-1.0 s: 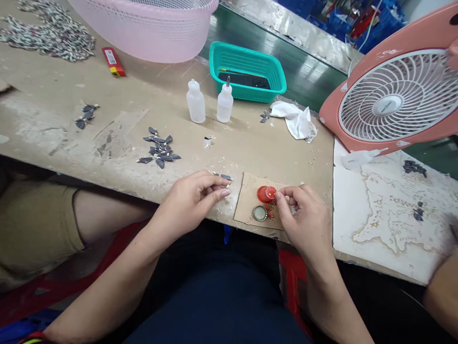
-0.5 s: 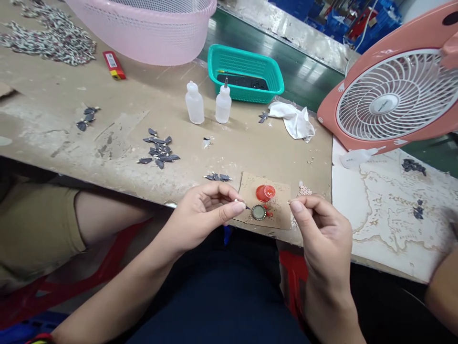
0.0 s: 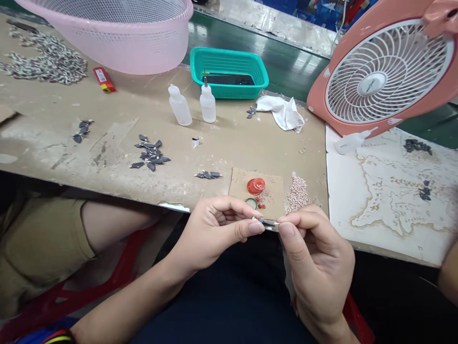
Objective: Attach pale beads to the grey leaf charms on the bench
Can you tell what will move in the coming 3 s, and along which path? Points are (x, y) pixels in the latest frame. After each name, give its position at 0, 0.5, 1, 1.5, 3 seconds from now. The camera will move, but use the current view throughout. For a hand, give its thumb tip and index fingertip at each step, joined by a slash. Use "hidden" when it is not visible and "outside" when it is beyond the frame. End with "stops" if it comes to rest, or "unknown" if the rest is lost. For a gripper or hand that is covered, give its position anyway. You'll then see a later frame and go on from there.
grey leaf charm: (266, 223) (270, 228) (270, 226) (268, 229) (280, 233)
left hand: (265, 228)/(261, 222) (273, 234)/(272, 226) (275, 235)/(272, 228) (277, 237)/(269, 234) (267, 230)/(275, 215)
right hand: (281, 224)/(279, 227) (278, 231)/(278, 233) (278, 231)/(277, 233) (274, 233)/(271, 235) (288, 237)/(291, 235)

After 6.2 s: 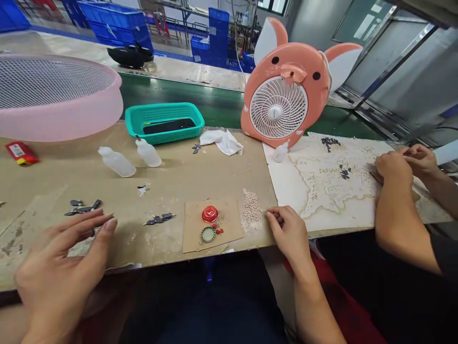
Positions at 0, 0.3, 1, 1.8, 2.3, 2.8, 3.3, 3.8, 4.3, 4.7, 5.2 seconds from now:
pale bead on a pin: hidden hidden (264, 214) (249, 239) (227, 256) (211, 259) (215, 221) (215, 217) stops
right hand: (269, 212)/(266, 212) (265, 211)/(260, 209) (267, 214)/(265, 216) (252, 237)/(250, 240) (233, 257)/(227, 258) (219, 254)/(219, 262) (217, 221)/(219, 225) (218, 216)/(219, 220) stops

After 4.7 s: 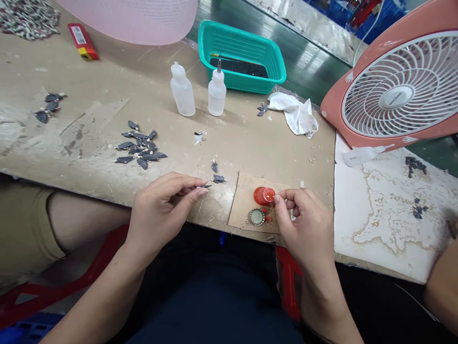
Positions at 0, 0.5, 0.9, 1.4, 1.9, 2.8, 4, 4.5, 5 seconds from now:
grey leaf charm: (206, 186) (207, 185) (214, 201) (262, 240) (279, 260) (279, 264) (274, 253) hidden hidden
pale bead on a pin: (273, 197) (273, 197) (283, 202) (288, 242) (286, 259) (283, 260) hidden hidden hidden
left hand: (203, 189)/(207, 184) (204, 189)/(208, 185) (209, 201)/(216, 195) (256, 239)/(264, 239) (277, 264)/(287, 261) (278, 269)/(285, 268) (275, 252)/(272, 256) (229, 209)/(231, 207) unknown
right hand: (280, 198)/(277, 203) (280, 198)/(278, 203) (286, 204)/(284, 210) (293, 240)/(291, 246) (290, 266)/(292, 271) (284, 269)/(288, 275) (283, 257)/(282, 260) (315, 221)/(310, 219) (323, 208)/(320, 210)

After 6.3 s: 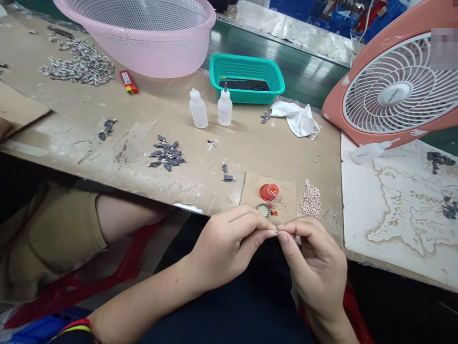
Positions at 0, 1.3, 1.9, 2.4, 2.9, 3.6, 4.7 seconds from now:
grey leaf charm: hidden hidden (211, 178) (225, 183) (248, 204) (258, 214) (271, 231)
pale bead on a pin: (277, 231) (278, 191) (277, 191) (286, 190) (301, 205) (289, 214) (277, 233)
left hand: (270, 232)/(274, 238) (212, 179)/(217, 176) (209, 177)/(211, 170) (223, 186)/(224, 180) (247, 204)/(250, 199) (256, 216)/(257, 211) (266, 231)/(274, 228)
right hand: (281, 236)/(278, 233) (282, 192)/(281, 196) (280, 191)/(280, 197) (289, 191)/(289, 197) (304, 205)/(299, 211) (292, 216)/(292, 223) (280, 237)/(281, 242)

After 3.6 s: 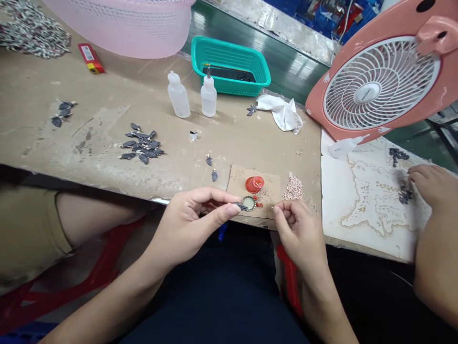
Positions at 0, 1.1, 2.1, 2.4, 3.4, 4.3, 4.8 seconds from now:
grey leaf charm: (243, 206) (255, 222) (254, 222) (253, 222) (259, 232) hidden hidden
pale bead on a pin: (273, 206) (261, 224) (258, 222) hidden hidden hidden hidden
left hand: (240, 208)/(242, 204) (250, 223)/(258, 219) (250, 224)/(262, 222) (247, 221)/(260, 224) (255, 228)/(256, 235) unknown
right hand: (276, 208)/(276, 215) (264, 228)/(265, 233) (262, 225)/(261, 230) (260, 222)/(257, 227) (267, 233)/(263, 237) (307, 209)/(304, 206) (305, 206)/(302, 207)

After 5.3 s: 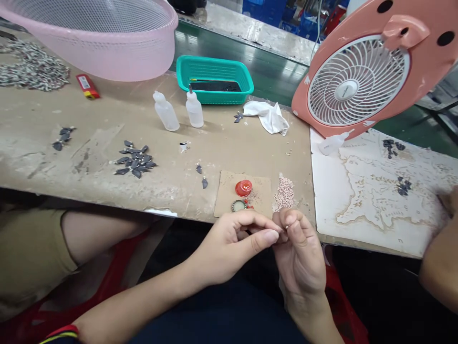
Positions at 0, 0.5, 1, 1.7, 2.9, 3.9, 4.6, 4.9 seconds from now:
grey leaf charm: (205, 183) (205, 183) (205, 183) (205, 183) (198, 178) (201, 184) (229, 215) (235, 223)
pale bead on a pin: (288, 226) (263, 231) (255, 230) (248, 222) (250, 188) (251, 188) (248, 209) (243, 220)
left hand: (281, 236)/(281, 237) (272, 235)/(263, 240) (257, 232)/(254, 246) (227, 211)/(228, 217) (198, 180)/(201, 177) (201, 185)/(199, 179) (230, 220)/(230, 212) (237, 228)/(235, 218)
right hand: (293, 220)/(287, 231) (267, 230)/(262, 232) (260, 234)/(254, 230) (252, 222)/(251, 227) (253, 188)/(254, 194) (253, 188)/(254, 192) (251, 206)/(249, 210) (247, 219)/(245, 225)

